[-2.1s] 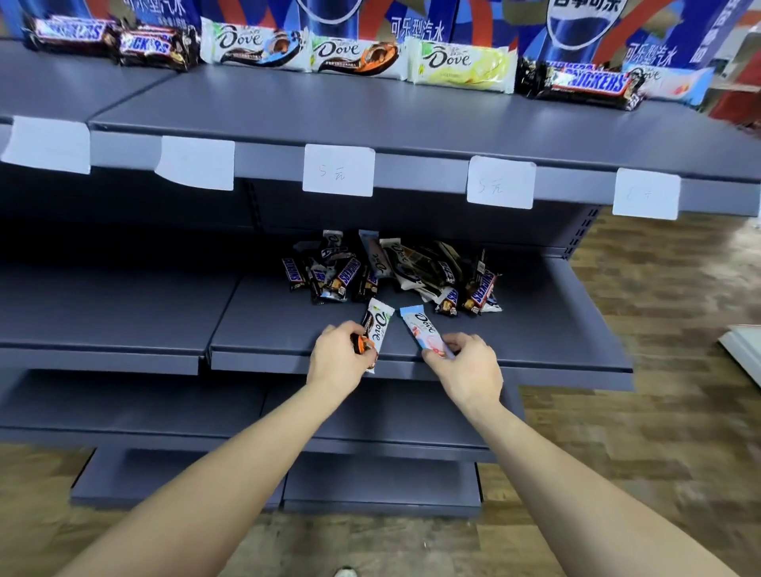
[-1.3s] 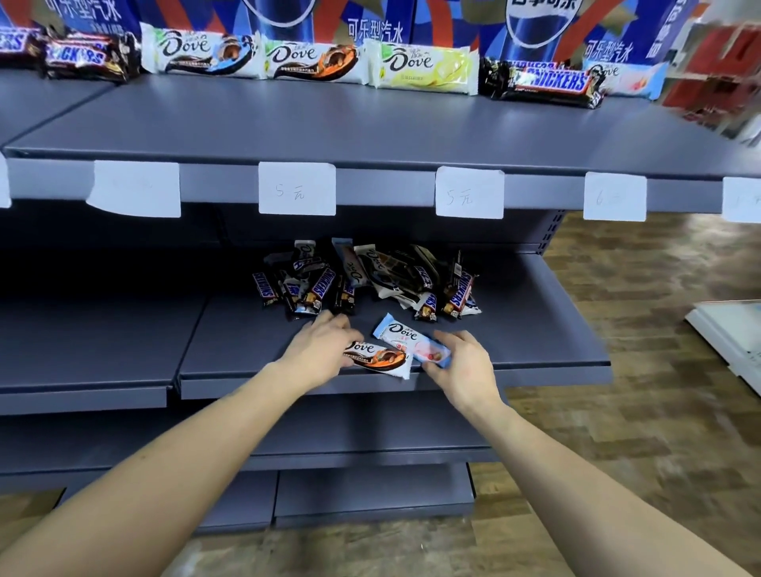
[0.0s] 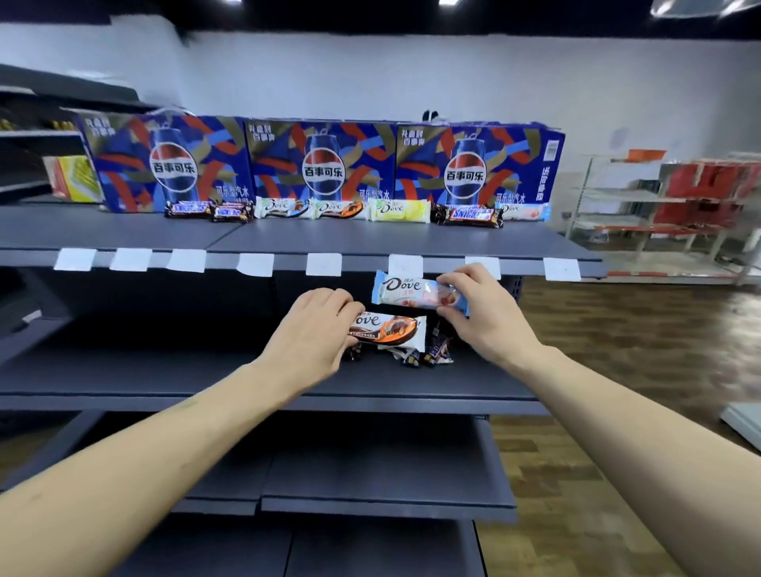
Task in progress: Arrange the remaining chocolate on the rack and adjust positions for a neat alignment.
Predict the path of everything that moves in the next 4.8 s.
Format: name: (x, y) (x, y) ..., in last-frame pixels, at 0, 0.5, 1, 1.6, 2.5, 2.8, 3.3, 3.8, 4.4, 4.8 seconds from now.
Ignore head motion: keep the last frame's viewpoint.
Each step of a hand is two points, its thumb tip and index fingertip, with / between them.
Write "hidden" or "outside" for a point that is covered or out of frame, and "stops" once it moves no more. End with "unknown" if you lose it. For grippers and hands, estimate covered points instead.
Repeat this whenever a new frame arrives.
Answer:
white and orange Dove bar: (388, 330) (337, 254) (269, 228) (273, 219) (482, 221) (511, 222) (506, 218) (497, 216) (478, 223) (455, 224)
blue and pink Dove bar: (417, 293) (378, 232) (316, 221) (315, 212) (506, 209) (532, 206) (521, 212) (510, 213) (521, 214) (521, 214)
left hand: (350, 343)/(355, 310) (311, 266)/(309, 240) (243, 238)/(242, 216) (252, 228)/(251, 207) (466, 226)/(465, 209) (498, 223)/(496, 208) (495, 219)/(496, 201) (486, 218)/(484, 204) (468, 227)/(465, 212) (446, 225)/(443, 207)
right hand: (443, 309)/(441, 280) (398, 242)/(399, 219) (333, 228)/(332, 210) (327, 218)/(327, 201) (520, 217)/(523, 200) (552, 210)/(556, 197) (534, 213)/(535, 203) (525, 214)/(524, 201) (518, 217)/(510, 205) (495, 217)/(486, 210)

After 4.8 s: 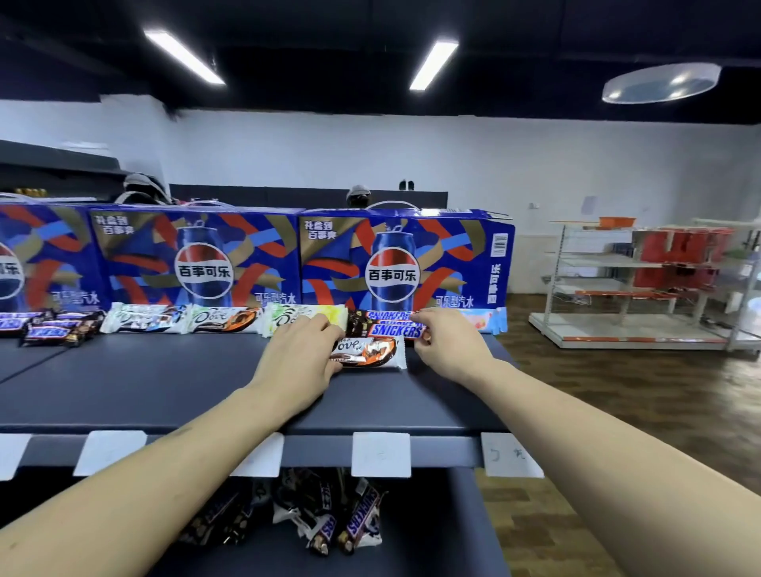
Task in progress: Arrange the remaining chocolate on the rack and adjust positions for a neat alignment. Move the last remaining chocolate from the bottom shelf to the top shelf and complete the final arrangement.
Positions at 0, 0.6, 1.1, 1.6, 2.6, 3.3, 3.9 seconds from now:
white and orange Dove bar: (365, 352) (180, 353) (136, 346) (210, 325) (227, 323) stops
left hand: (347, 358)/(346, 329) (153, 360)/(157, 331) (105, 352)/(113, 324) (178, 330)/(189, 317) (151, 361)/(171, 332) outside outside/(198, 532)
right hand: (424, 340)/(415, 326) (233, 331)/(246, 314) (169, 343)/(192, 326) (236, 333)/(253, 315) (178, 365)/(212, 332) outside/(180, 566) outside/(237, 528)

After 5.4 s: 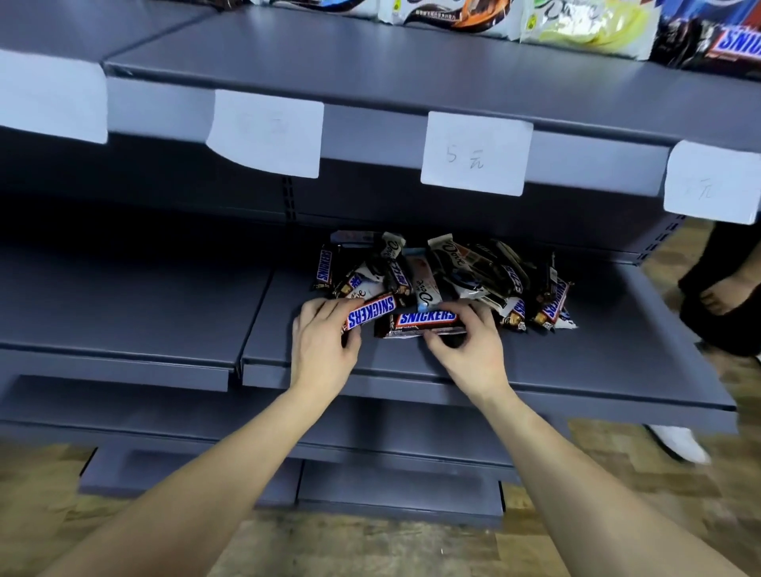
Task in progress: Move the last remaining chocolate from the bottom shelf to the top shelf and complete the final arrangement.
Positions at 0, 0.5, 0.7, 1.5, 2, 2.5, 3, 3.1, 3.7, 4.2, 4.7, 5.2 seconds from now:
long Snickers bar: (366, 313) (366, 318) (379, 327) (439, 383) (531, 486) outside outside outside outside outside (757, 76) outside
long Snickers bar: (423, 320) (427, 326) (429, 324) (469, 336) (536, 384) outside outside outside outside (718, 70) (727, 70) outside
left hand: (353, 329)/(357, 301) (353, 339)/(356, 296) (377, 351)/(383, 294) (415, 398)/(420, 372) (528, 521)/(525, 470) outside outside outside outside outside outside outside
right hand: (428, 333)/(437, 308) (438, 338)/(442, 313) (437, 339)/(443, 312) (480, 354)/(488, 333) (574, 431)/(582, 390) outside outside outside outside outside outside outside

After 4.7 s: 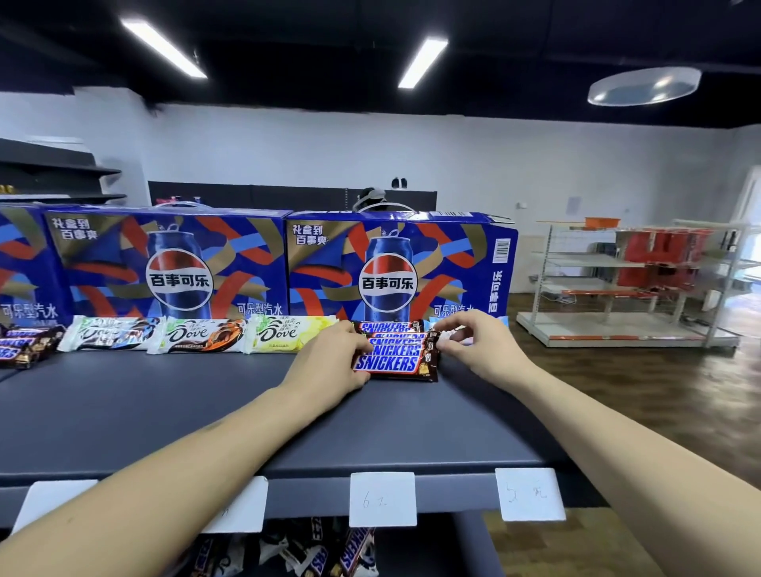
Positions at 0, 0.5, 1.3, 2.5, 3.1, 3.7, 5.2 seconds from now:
small Snickers bar: hidden hidden hidden (202, 562) outside outside outside
left hand: (371, 371)/(372, 345) (364, 375)/(359, 337) outside/(263, 575) outside/(220, 551) outside outside outside
right hand: (438, 341)/(437, 328) (420, 353)/(410, 340) outside outside/(313, 555) outside outside outside

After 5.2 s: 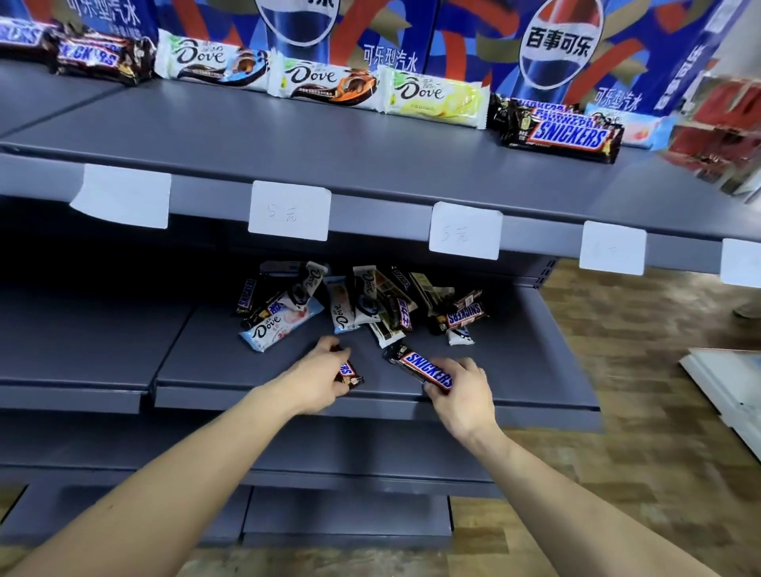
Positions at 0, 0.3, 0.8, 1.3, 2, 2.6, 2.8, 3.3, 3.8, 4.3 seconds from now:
small Snickers bar: (345, 369) (348, 382) (398, 413) (471, 370) (547, 193) (531, 135) (535, 136) (541, 142) (392, 166) (39, 81)
long Snickers bar: (422, 368) (429, 371) (454, 360) (545, 282) (592, 175) (562, 150) (560, 146) (568, 139) stops
left hand: (342, 385)/(346, 349) (348, 388)/(346, 370) (402, 426)/(398, 398) (471, 392)/(456, 345) (544, 212)/(539, 165) (547, 148)/(530, 117) (548, 147)/(537, 118) (552, 154)/(540, 125) (394, 184)/(385, 136) (58, 101)/(43, 58)
right hand: (430, 384)/(432, 360) (442, 390)/(442, 363) (471, 390)/(461, 353) (598, 341)/(591, 277) (634, 203)/(634, 162) (576, 163)/(577, 135) (572, 157)/(572, 132) (587, 141)/(594, 104) (458, 146)/(443, 110) (118, 88)/(161, 53)

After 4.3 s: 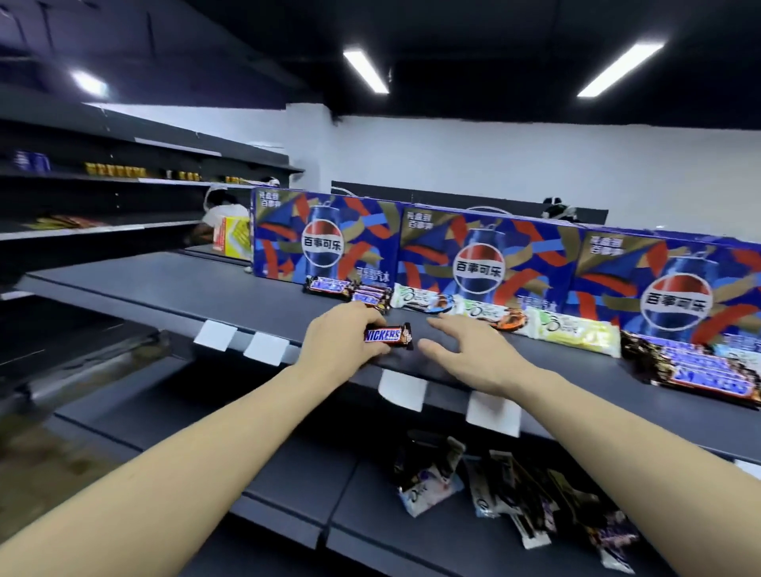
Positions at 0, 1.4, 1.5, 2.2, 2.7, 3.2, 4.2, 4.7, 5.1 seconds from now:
small Snickers bar: (385, 334) (366, 306) stops
blue and pink Dove bar: (430, 493) (430, 493) (430, 493) (430, 493) (435, 491) (435, 509) (425, 527) (416, 525) (408, 526)
blue and pink Dove bar: (482, 488) (482, 488) (482, 488) (482, 488) (482, 488) (479, 517) (476, 549) (475, 550) (469, 555)
left hand: (389, 343)/(386, 323) (392, 338)/(390, 313) (412, 369)/(409, 341) (448, 576)/(447, 527) (428, 526)/(427, 487) (421, 526)/(416, 512) (411, 541)/(413, 509) (397, 529)/(405, 498) (395, 537)/(395, 493)
right hand: (420, 341)/(428, 317) (407, 355)/(423, 328) (424, 381)/(438, 347) (511, 574)/(515, 535) (473, 530)/(483, 498) (468, 530)/(484, 522) (497, 562)/(487, 532) (482, 563)/(485, 534) (482, 564)/(491, 526)

